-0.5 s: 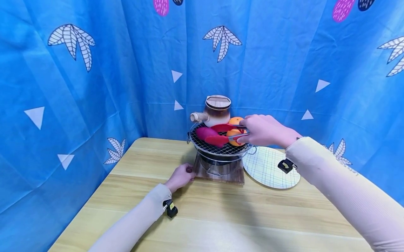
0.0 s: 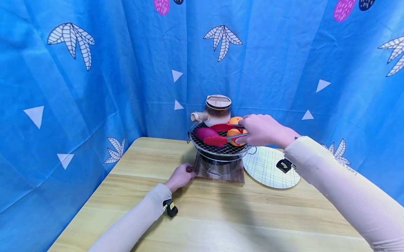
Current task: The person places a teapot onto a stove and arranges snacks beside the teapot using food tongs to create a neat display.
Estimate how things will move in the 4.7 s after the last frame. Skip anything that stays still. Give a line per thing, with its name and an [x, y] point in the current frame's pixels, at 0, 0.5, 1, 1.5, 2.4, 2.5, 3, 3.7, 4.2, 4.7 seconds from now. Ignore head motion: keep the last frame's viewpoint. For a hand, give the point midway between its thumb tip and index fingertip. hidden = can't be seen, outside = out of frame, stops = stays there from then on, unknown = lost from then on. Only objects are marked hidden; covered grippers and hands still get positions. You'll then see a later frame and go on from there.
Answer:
red-tipped metal food tongs: [232, 133] [233, 133] [233, 132] [233, 130] [247, 125] [250, 124] [266, 124] [286, 131] [293, 138] [297, 146]
right hand: [238, 139] [239, 139] [239, 137] [238, 136] [251, 128] [254, 128] [271, 132] [290, 138] [298, 144] [302, 152]

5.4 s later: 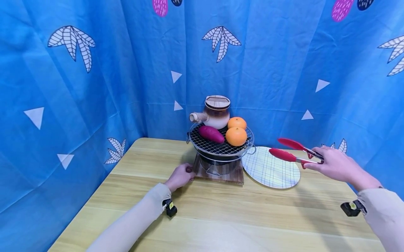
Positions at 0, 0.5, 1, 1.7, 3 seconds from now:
red-tipped metal food tongs: [302, 154] [305, 160] [306, 165] [305, 169] [300, 172]
right hand: [305, 159] [308, 165] [308, 171] [308, 175] [303, 177]

